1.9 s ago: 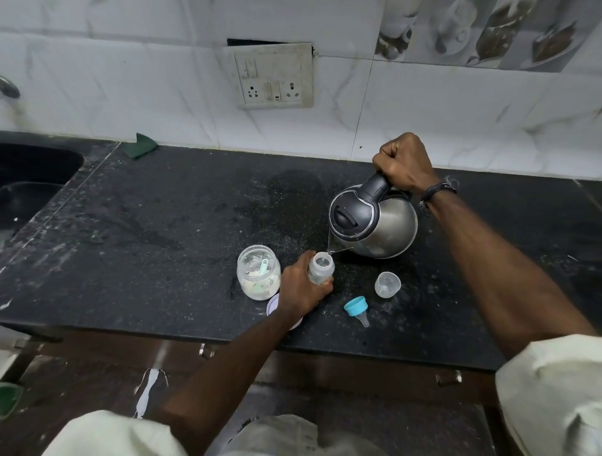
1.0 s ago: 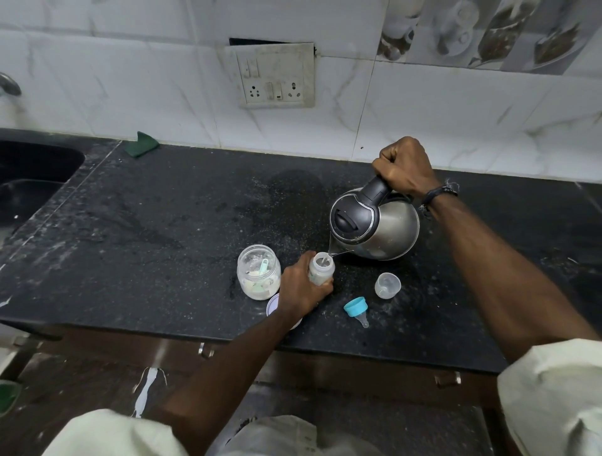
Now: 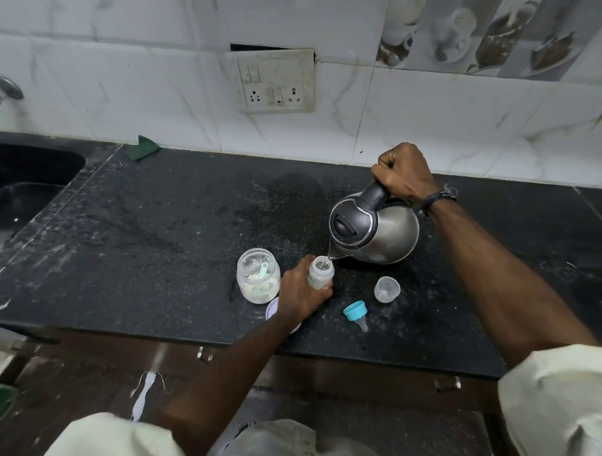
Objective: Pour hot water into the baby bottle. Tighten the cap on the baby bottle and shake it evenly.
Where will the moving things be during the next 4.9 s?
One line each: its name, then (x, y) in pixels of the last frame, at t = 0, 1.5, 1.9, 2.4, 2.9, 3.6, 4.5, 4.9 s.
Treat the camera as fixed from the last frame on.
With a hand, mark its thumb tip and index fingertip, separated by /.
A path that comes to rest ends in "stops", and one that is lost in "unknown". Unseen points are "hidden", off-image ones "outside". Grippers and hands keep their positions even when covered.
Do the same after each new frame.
steel electric kettle: (375, 228) (368, 213) (345, 189) (312, 173) (308, 166) stops
blue nipple ring: (356, 312) (356, 312) (356, 312) (356, 312) (356, 312) (356, 312) (351, 305) (348, 301)
right hand: (378, 172)/(397, 179) (395, 158)/(404, 170) (390, 145)/(395, 160) (360, 138)/(355, 150) (357, 138)/(350, 150) (383, 176)/(375, 177) (360, 307)/(361, 295) (338, 303)/(351, 300)

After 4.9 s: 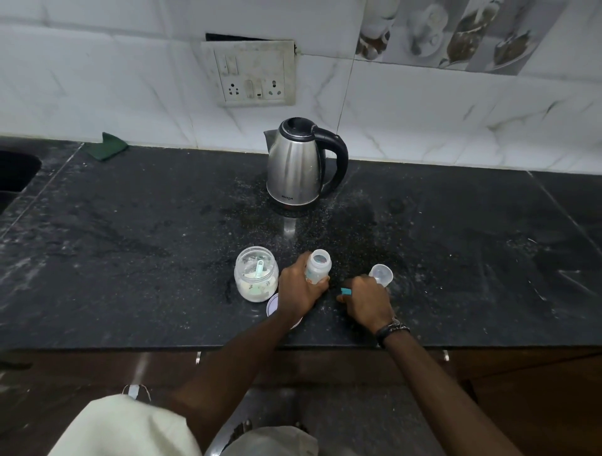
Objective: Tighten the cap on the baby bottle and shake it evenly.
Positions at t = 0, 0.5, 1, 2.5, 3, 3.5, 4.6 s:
blue nipple ring: (346, 291) (347, 271) (324, 254) (316, 261) (318, 253) (319, 257) (321, 260)
right hand: (337, 294)/(349, 290) (333, 280)/(352, 258) (314, 267)/(322, 240) (322, 268)/(312, 248) (305, 252)/(331, 246) (309, 264)/(329, 253) (324, 244)/(343, 256)

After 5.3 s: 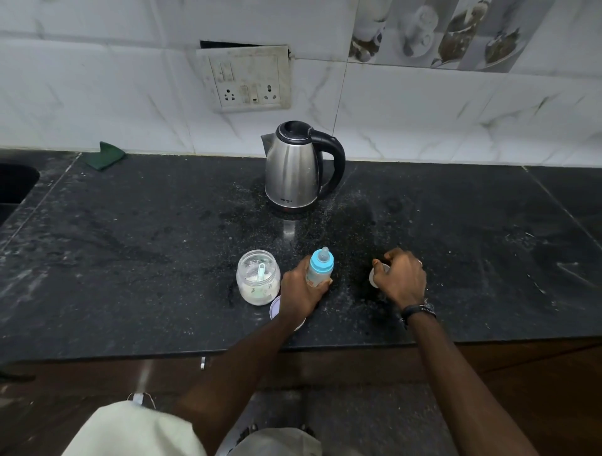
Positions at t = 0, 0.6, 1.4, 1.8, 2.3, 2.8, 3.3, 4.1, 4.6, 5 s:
clear baby bottle: (318, 275) (318, 276) (318, 275) (317, 276) (315, 277) (316, 276) (318, 272) (326, 264) (332, 264) (328, 261)
blue nipple ring: (322, 260) (323, 260) (322, 260) (320, 265) (317, 265) (318, 265) (322, 260) (344, 238) (339, 239) (343, 234)
clear plastic bottle cap: (379, 275) (377, 271) (342, 234) (321, 253) (319, 256) (319, 257) (323, 253) (350, 226) (342, 225) (349, 221)
left hand: (331, 280)/(316, 256) (331, 281)/(316, 256) (332, 279)/(317, 256) (332, 278)/(317, 261) (332, 278)/(317, 258) (334, 276)/(314, 255) (318, 263)/(297, 216) (219, 283)/(210, 296) stops
right hand: (374, 263)/(386, 260) (367, 281)/(384, 265) (343, 241)/(341, 216) (326, 265)/(318, 238) (324, 269)/(317, 247) (319, 276)/(314, 244) (319, 275)/(321, 238) (323, 260)/(336, 251) (320, 249)/(336, 244) (322, 246)/(338, 242)

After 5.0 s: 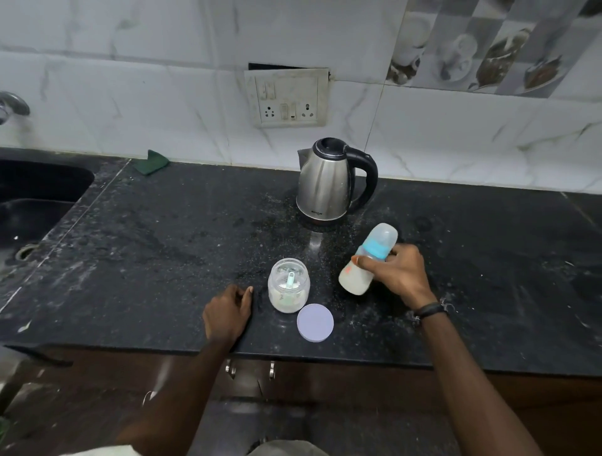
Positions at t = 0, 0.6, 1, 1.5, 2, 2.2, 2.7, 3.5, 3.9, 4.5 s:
clear baby bottle: (359, 274) (364, 284) (369, 290) (360, 287) (367, 287) (373, 290) (381, 290) (372, 285) (382, 283) (378, 293)
blue nipple ring: (376, 248) (372, 256) (372, 259) (369, 258) (376, 259) (378, 260) (381, 259) (378, 255) (383, 255) (379, 262)
clear plastic bottle cap: (383, 236) (376, 242) (373, 246) (374, 244) (379, 247) (380, 247) (381, 245) (380, 241) (383, 241) (379, 248)
right hand: (355, 259)/(371, 256) (351, 268)/(369, 263) (353, 267)/(374, 266) (350, 273)/(367, 269) (354, 275)/(373, 270) (357, 272)/(378, 270) (365, 272)/(383, 265) (363, 276)/(372, 263) (367, 273)/(378, 258) (367, 284)/(373, 269)

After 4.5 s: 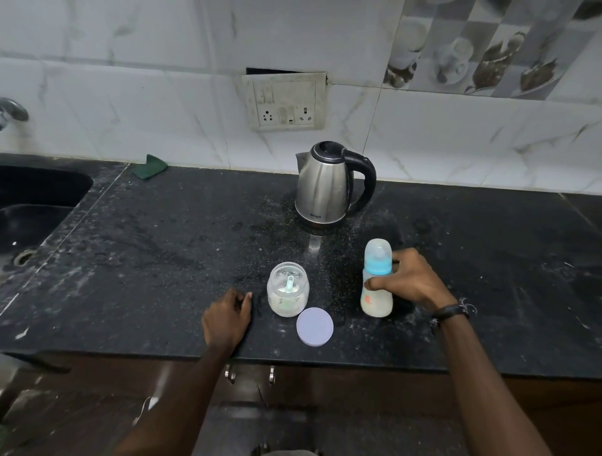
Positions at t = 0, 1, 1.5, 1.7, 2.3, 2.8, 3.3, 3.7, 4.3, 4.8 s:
clear baby bottle: (377, 296) (363, 290) (360, 291) (360, 294) (369, 296) (366, 299) (370, 295) (374, 288) (380, 293) (379, 298)
right hand: (366, 287)/(372, 273) (357, 281)/(369, 270) (354, 284)/(368, 274) (351, 285)/(366, 276) (353, 283)/(369, 272) (354, 285)/(371, 277) (362, 282)/(374, 274) (362, 277)/(377, 269) (364, 278)/(379, 268) (358, 285)/(376, 273)

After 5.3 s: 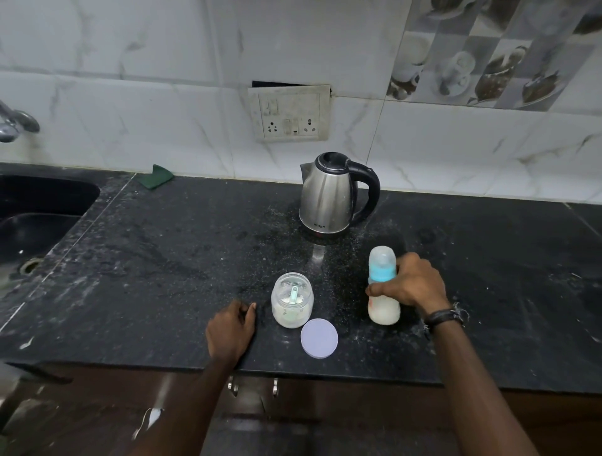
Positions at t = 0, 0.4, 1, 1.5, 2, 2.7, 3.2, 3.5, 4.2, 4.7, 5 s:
clear baby bottle: (384, 304) (374, 298) (376, 308) (372, 309) (373, 308) (377, 304) (385, 301) (389, 295) (383, 298) (373, 294) (381, 299)
right hand: (361, 287)/(384, 276) (362, 286)/(382, 277) (360, 292)/(379, 283) (358, 295)/(376, 287) (361, 292)/(378, 289) (368, 287)/(383, 282) (371, 285)/(384, 274) (374, 284)/(387, 270) (370, 289)/(379, 268) (365, 285)/(376, 268) (366, 285)/(381, 272)

